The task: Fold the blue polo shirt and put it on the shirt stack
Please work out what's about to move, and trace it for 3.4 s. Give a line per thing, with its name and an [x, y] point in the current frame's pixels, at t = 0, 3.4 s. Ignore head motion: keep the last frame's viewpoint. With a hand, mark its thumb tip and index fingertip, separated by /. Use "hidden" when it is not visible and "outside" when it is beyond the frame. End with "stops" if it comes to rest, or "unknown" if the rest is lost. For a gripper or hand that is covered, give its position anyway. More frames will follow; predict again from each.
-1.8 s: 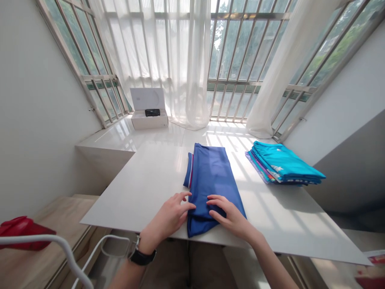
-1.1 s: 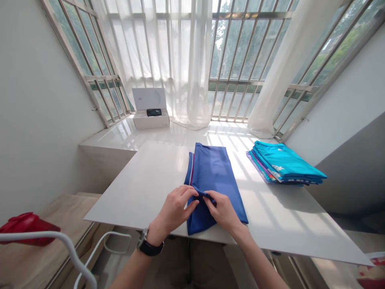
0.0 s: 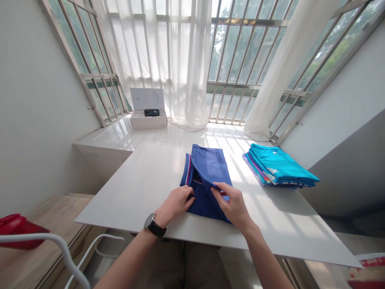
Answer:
dark blue polo shirt: [209, 181] [181, 188]
left hand: [193, 197]/[194, 198] [192, 218]/[192, 198]
right hand: [213, 188]/[210, 186] [207, 226]/[201, 220]

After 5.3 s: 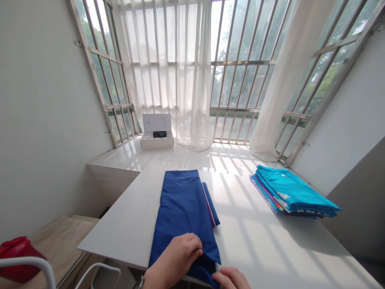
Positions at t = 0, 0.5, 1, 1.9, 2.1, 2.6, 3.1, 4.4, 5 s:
dark blue polo shirt: [184, 215] [184, 216] [185, 214] [185, 214] [185, 214] [185, 214] [186, 216] [193, 227] [195, 218]
left hand: [200, 249]/[203, 255] [207, 267]/[209, 250] [200, 236]/[204, 237] [205, 257]/[215, 251] [204, 259]/[215, 251] [212, 267]/[211, 260] [210, 259]/[212, 247] [159, 278]/[175, 267] [168, 231]/[163, 246]

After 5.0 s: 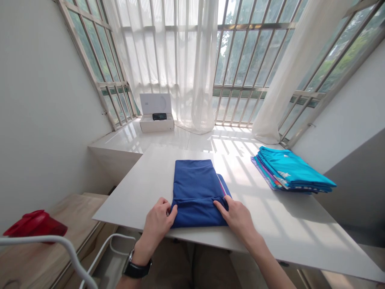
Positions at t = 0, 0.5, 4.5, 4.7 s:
dark blue polo shirt: [199, 194] [199, 193] [218, 207] [217, 207]
left hand: [174, 205]/[170, 217] [190, 217]/[197, 205] [205, 219]/[202, 223] [202, 210]/[198, 216]

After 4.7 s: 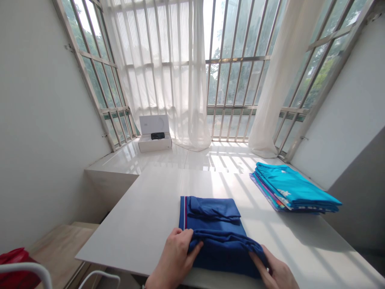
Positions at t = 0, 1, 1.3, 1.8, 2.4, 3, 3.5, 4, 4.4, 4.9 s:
dark blue polo shirt: [215, 236] [216, 234] [215, 233] [215, 233] [214, 230] stops
left hand: [198, 241]/[193, 249] [192, 232]/[192, 232] [193, 231]/[192, 234] [192, 232]/[191, 233] [211, 237]/[212, 215] [207, 230]/[208, 213] [205, 232]/[202, 211] stops
right hand: [250, 250]/[248, 251] [249, 250]/[242, 244] [248, 248]/[241, 241] [244, 240]/[245, 242] [223, 230]/[221, 211] [222, 228]/[222, 212] stops

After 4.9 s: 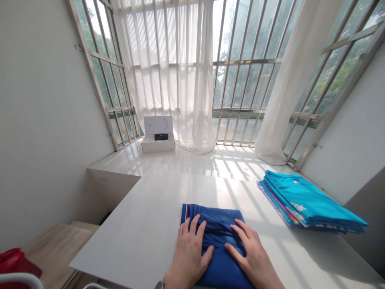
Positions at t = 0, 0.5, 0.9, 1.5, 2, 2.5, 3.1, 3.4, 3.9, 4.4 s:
left hand: [209, 247]/[206, 222] [211, 246]/[206, 222] [211, 246]/[207, 222] [209, 247]/[206, 222] [211, 246]/[207, 220] [210, 246]/[207, 221] [209, 245]/[205, 221] [208, 244]/[205, 221] [208, 244]/[206, 226] [208, 242]/[205, 230]
right hand: [230, 242]/[230, 226] [230, 242]/[231, 226] [230, 241]/[231, 226] [231, 241]/[232, 226] [231, 241]/[232, 226] [232, 240]/[233, 226] [233, 239]/[235, 226] [234, 239]/[235, 227] [233, 239]/[236, 229] [233, 238]/[237, 232]

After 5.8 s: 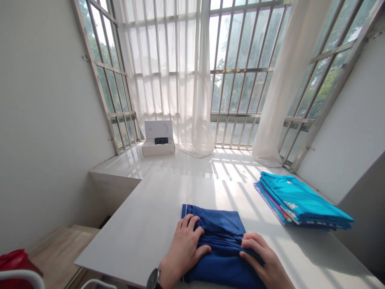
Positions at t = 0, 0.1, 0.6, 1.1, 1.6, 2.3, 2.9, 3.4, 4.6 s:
left hand: [210, 249]/[205, 236] [209, 250]/[206, 237] [207, 258]/[208, 240] [206, 258]/[201, 244] [199, 244]/[198, 241] [197, 245]/[196, 241] [197, 246]/[197, 242] [196, 245]/[197, 242] [195, 238]/[194, 239]
right hand: [242, 250]/[243, 252] [242, 250]/[242, 252] [243, 252]/[243, 252] [243, 251]/[245, 253] [242, 245]/[245, 242] [247, 245]/[246, 234] [245, 243]/[246, 234] [246, 241]/[248, 236] [247, 240]/[247, 236]

